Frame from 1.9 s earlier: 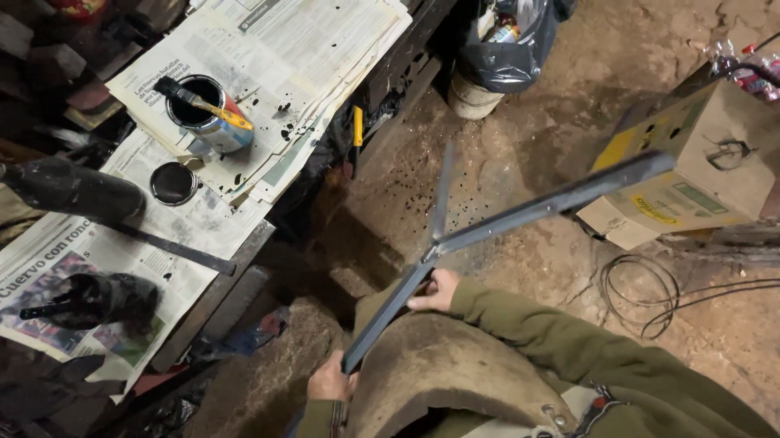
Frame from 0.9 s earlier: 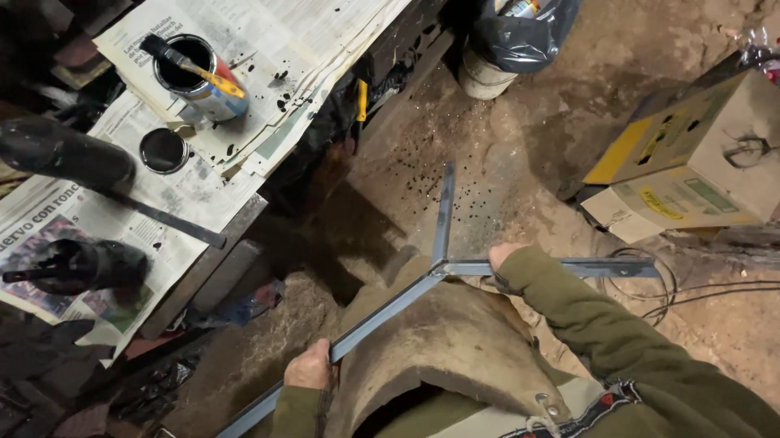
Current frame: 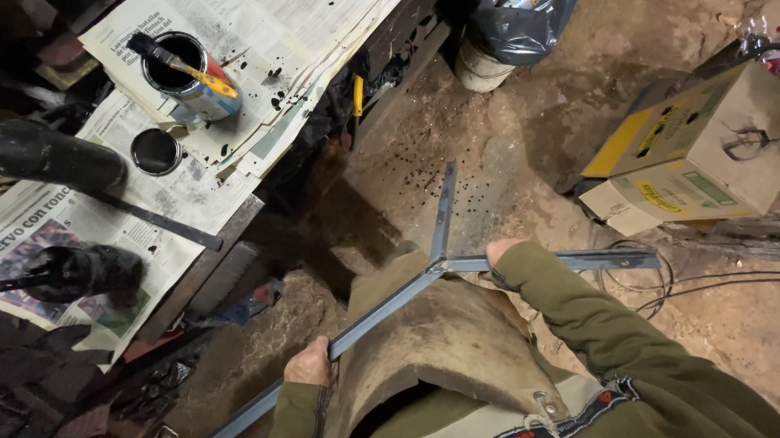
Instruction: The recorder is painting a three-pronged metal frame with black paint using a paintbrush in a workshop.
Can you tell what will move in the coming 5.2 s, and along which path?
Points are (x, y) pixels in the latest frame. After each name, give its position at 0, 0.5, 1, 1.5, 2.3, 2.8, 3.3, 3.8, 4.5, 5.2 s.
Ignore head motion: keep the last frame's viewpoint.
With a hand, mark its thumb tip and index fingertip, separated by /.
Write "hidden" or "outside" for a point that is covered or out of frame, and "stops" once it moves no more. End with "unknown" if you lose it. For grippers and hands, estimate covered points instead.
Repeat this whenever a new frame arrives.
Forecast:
three-pronged metal frame: (438, 266) (437, 267) (433, 269) (433, 270) (442, 270) (440, 273) (440, 262) (435, 262) (432, 259) (429, 249)
left hand: (333, 357)/(323, 350) (336, 358)/(323, 343) (328, 352)/(323, 348) (330, 355)/(325, 350) (346, 357)/(338, 350) (343, 362)/(342, 362) (375, 373)/(362, 366) (369, 371)/(357, 365) (366, 368)/(353, 362) (366, 364)/(353, 353)
right hand: (484, 278)/(499, 265) (480, 279)/(493, 264) (481, 258)/(486, 258) (482, 256)/(487, 258) (481, 278)/(495, 258) (485, 253)/(490, 253) (456, 281)/(458, 262) (487, 269)/(490, 265) (483, 276)/(487, 265) (505, 178)/(489, 161)

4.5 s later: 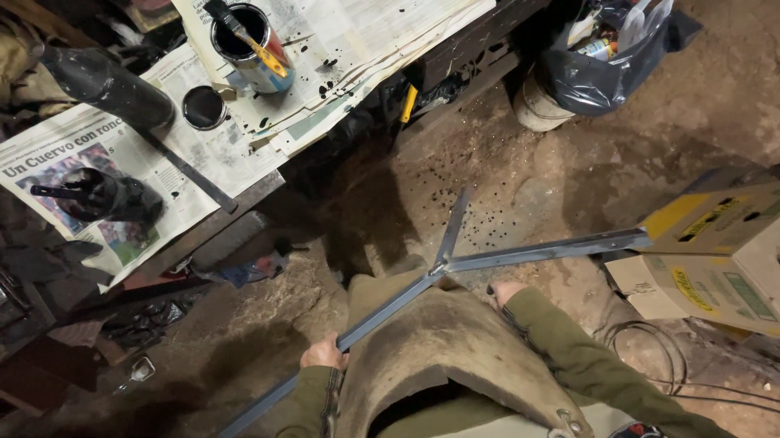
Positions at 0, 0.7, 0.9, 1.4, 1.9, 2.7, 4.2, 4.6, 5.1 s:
three-pronged metal frame: (440, 269) (442, 259) (443, 254) (516, 181) (535, 185) (452, 241) (425, 240) (431, 231) (547, 211)
left hand: (347, 353)/(337, 344) (348, 349)/(338, 335) (352, 322)/(332, 296) (351, 333)/(333, 318) (340, 333)/(331, 326) (379, 302)/(363, 295) (343, 324)/(329, 315) (353, 315)/(341, 299) (429, 279)/(430, 264)
right hand: (485, 300)/(492, 291) (540, 213)/(529, 192) (528, 186)/(527, 194) (478, 178)/(508, 176) (582, 142)/(588, 140) (465, 244)/(475, 244) (462, 249)/(469, 258) (448, 286)/(465, 278) (426, 270)/(428, 267)

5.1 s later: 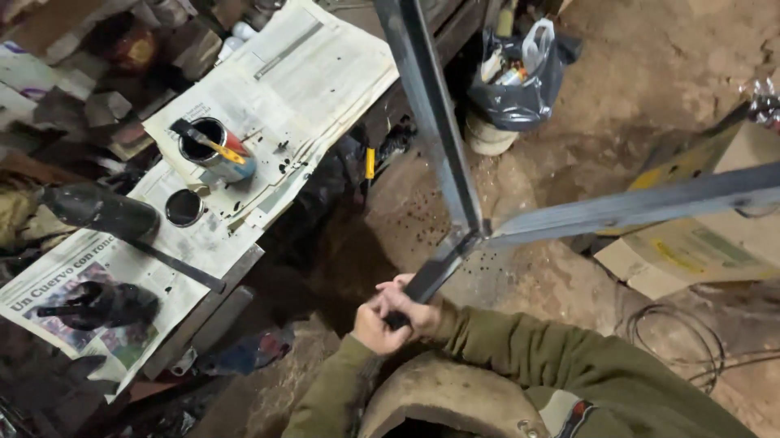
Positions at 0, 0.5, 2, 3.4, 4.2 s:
three-pronged metal frame: (473, 232) (516, 146) (522, 164) (525, 152) (487, 177)
yellow-handled paintbrush: hidden hidden (213, 153) (208, 178) (218, 33)
left hand: (408, 327)/(404, 313) (362, 359)/(346, 348) (214, 156)/(203, 147) (202, 174)/(196, 175) (167, 22)/(208, 38)
right hand: (383, 319)/(387, 316) (457, 200)/(462, 213) (457, 197)/(463, 207) (451, 194)/(457, 200) (451, 210)/(453, 218)

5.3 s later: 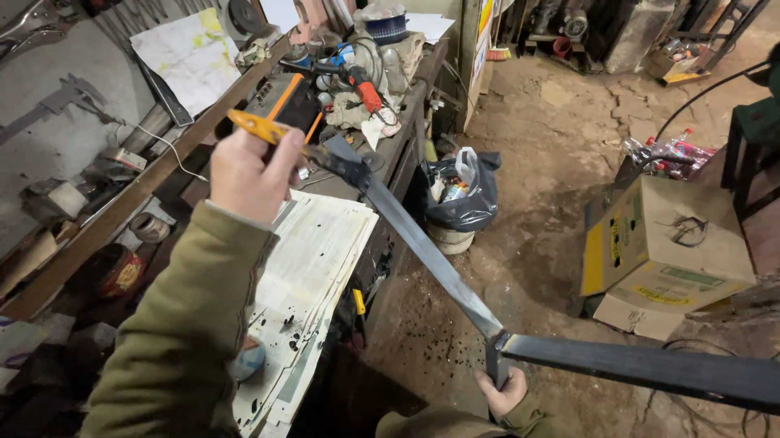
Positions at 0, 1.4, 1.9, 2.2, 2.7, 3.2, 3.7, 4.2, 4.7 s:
yellow-handled paintbrush: (300, 147) (382, 236) (315, 156) (328, 164) (389, 236) (333, 187) (337, 191) (387, 229) (408, 246)
left hand: (296, 136)/(295, 146) (386, 237)/(383, 224) (314, 142)/(303, 155) (323, 147)/(312, 155) (394, 234)/(389, 228) (342, 175)/(333, 177) (351, 195)/(343, 194) (390, 227)/(383, 222) (406, 237)/(403, 232)

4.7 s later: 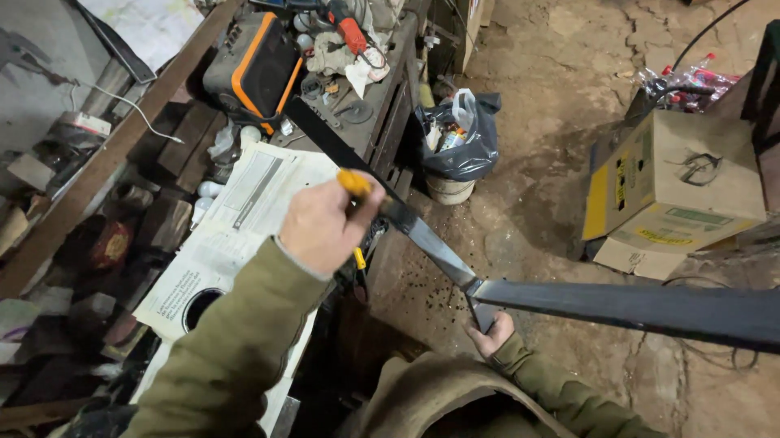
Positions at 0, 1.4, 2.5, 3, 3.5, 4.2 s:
yellow-handled paintbrush: (375, 200) (421, 260) (449, 276) (433, 266) (410, 254) (298, 156)
left hand: (372, 191)/(369, 185) (427, 261)/(417, 252) (457, 284)/(453, 269) (444, 275)/(434, 262) (427, 266)/(416, 251) (305, 152)/(302, 157)
right hand: (466, 326)/(474, 328) (463, 324)/(474, 331) (462, 321)/(463, 307) (462, 323)/(475, 330) stops

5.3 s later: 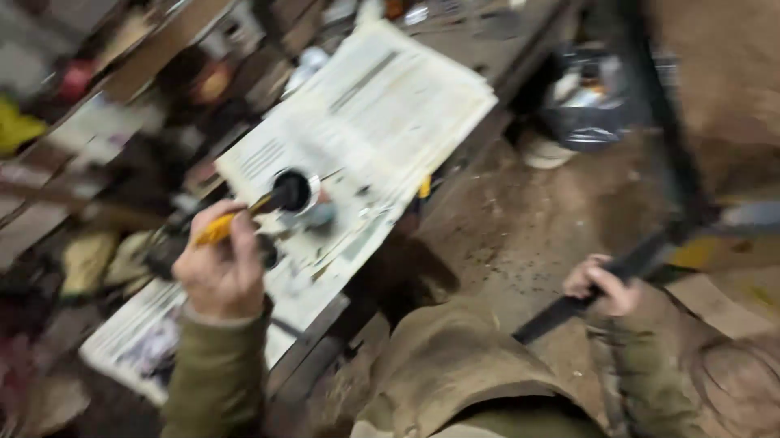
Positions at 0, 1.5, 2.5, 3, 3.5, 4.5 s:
three-pronged metal frame: (695, 221) (677, 246) (680, 249) (684, 209) (638, 182) (575, 374)
yellow-handled paintbrush: (250, 213) (302, 225) (302, 226) (247, 241) (237, 249) (483, 149)
left hand: (240, 214)/(237, 205) (304, 222)/(295, 214) (303, 224)/(295, 216) (237, 242)/(234, 240) (215, 263)/(239, 256) (485, 136)/(486, 148)
right hand: (595, 272)/(592, 279) (621, 266)/(618, 289) (618, 268)/(614, 291) (600, 259)/(590, 263) (587, 222)/(585, 237) (563, 432)/(571, 415)

